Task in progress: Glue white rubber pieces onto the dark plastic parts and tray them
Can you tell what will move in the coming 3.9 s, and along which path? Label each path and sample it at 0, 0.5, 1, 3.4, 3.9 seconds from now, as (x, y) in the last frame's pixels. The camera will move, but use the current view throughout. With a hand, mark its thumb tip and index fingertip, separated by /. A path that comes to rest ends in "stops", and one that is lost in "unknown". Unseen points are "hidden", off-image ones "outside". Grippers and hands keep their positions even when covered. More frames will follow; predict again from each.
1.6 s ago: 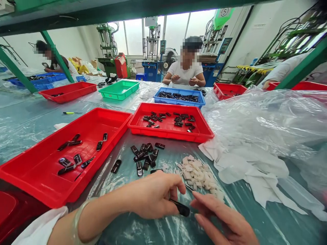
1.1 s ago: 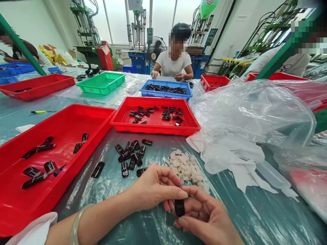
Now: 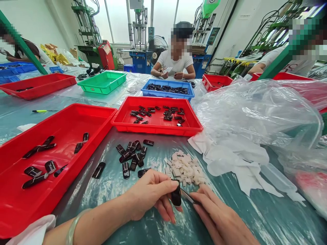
dark plastic part: (176, 194) (181, 200) (183, 206) (189, 217) (188, 215)
metal tweezers: (189, 197) (208, 189) (203, 189) (238, 202) (229, 192)
left hand: (182, 183)/(178, 201) (191, 211)/(187, 212) (188, 219)/(188, 218) (195, 227)/(199, 228) (186, 223)/(199, 222)
right hand: (199, 203)/(189, 202) (208, 200)/(199, 197) (196, 194)/(188, 189) (211, 206)/(209, 196) (212, 198)/(211, 194)

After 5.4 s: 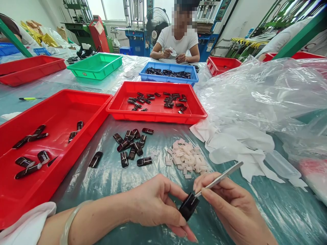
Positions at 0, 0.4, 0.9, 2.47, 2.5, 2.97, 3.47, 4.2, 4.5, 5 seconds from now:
dark plastic part: (189, 206) (188, 206) (188, 206) (188, 207) (188, 207) (189, 207) (189, 205) (190, 216) (192, 224) (196, 225)
metal tweezers: (219, 180) (218, 179) (217, 179) (221, 181) (221, 181) (223, 181) (206, 183) (183, 184) stops
white rubber piece: hidden hidden hidden hidden hidden hidden hidden (193, 202) (193, 205) (200, 207)
left hand: (189, 227)/(197, 215) (191, 227)/(198, 217) (190, 228)/(197, 217) (191, 228)/(198, 216) (191, 228)/(198, 216) (190, 227)/(198, 216) (196, 206)/(200, 216) (197, 232)/(209, 221) (199, 235)/(212, 229) (213, 237)/(227, 228)

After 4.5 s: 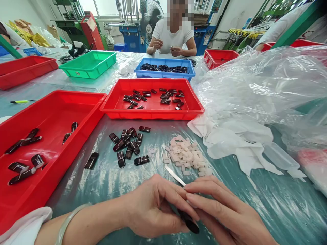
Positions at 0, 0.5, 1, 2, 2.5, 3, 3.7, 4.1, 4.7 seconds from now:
dark plastic part: (189, 223) (192, 224) (196, 231) (193, 226) (191, 213) (188, 208) (182, 202) (183, 203) (178, 202)
white rubber piece: (190, 203) (197, 205) (198, 207) (199, 204) (207, 201) (206, 206) (197, 208) (199, 200) (184, 202)
left hand: (196, 234)/(209, 227) (209, 237)/(223, 226) (210, 242)/(227, 237) (203, 233)/(219, 224) (198, 222)/(204, 211) (190, 211)/(201, 205) (187, 209)/(198, 220) (183, 205)/(198, 214) (182, 208)/(186, 218)
right hand: (200, 209)/(185, 202) (203, 209)/(194, 209) (203, 212)/(194, 211) (207, 206)/(202, 210) (214, 205)/(212, 204) (213, 209)/(208, 213) (205, 213)/(200, 210) (205, 204)/(199, 202) (196, 206)/(183, 207)

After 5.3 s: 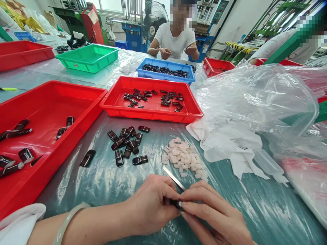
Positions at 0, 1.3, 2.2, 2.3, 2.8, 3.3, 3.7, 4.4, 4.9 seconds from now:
dark plastic part: (175, 203) (176, 204) (176, 207) (176, 207) (177, 208) (177, 208) (176, 209) (177, 211) (177, 208)
translucent glue bottle: (215, 153) (213, 171) (204, 194) (204, 194) (208, 198) (209, 200) (208, 200) (208, 202) hidden
white rubber piece: (180, 204) (183, 206) (184, 208) (184, 208) (185, 209) (185, 209) (184, 210) (184, 213) (185, 207)
left hand: (178, 209)/(185, 219) (180, 217)/(189, 218) (175, 221)/(180, 224) (175, 220)/(181, 224) (176, 221)/(185, 226) (175, 218)/(172, 221) (175, 221)/(174, 227) (175, 223)/(180, 229) (174, 220)/(167, 218)
right hand: (189, 207)/(180, 210) (210, 170)/(207, 155) (210, 189)/(195, 187) (210, 191)/(195, 188) (211, 195)/(197, 191) (218, 197)/(197, 194) (216, 200)/(195, 196) (215, 200)/(195, 198) unknown

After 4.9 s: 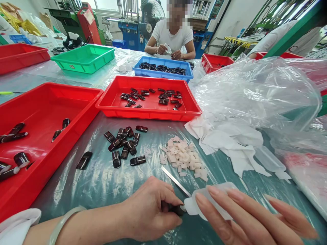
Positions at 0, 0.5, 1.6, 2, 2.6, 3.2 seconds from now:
dark plastic part: (175, 209) (175, 209) (174, 211) (175, 210) (175, 208) (171, 203)
translucent glue bottle: hidden hidden (207, 201) (211, 202) (225, 162) (219, 153)
left hand: (173, 221)/(165, 220) (175, 220)/(188, 226) (175, 222)/(188, 227) (174, 221)/(182, 228) (176, 220)/(190, 223) (175, 212)/(183, 215)

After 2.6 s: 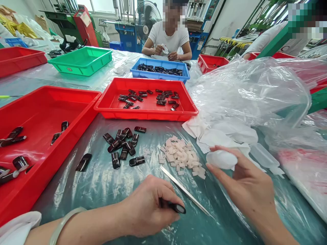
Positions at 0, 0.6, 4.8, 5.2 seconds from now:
dark plastic part: (174, 206) (170, 201) (171, 200) (173, 199)
translucent glue bottle: (221, 160) (214, 152) stops
white rubber piece: (180, 208) (178, 203) (177, 201) (179, 200)
left hand: (175, 218)/(189, 220) (174, 210)/(181, 212) (174, 208)/(182, 216) (177, 210)/(183, 213)
right hand: (210, 162)/(213, 148) (219, 154)/(247, 136) (187, 207)/(176, 206) (192, 190)/(187, 191)

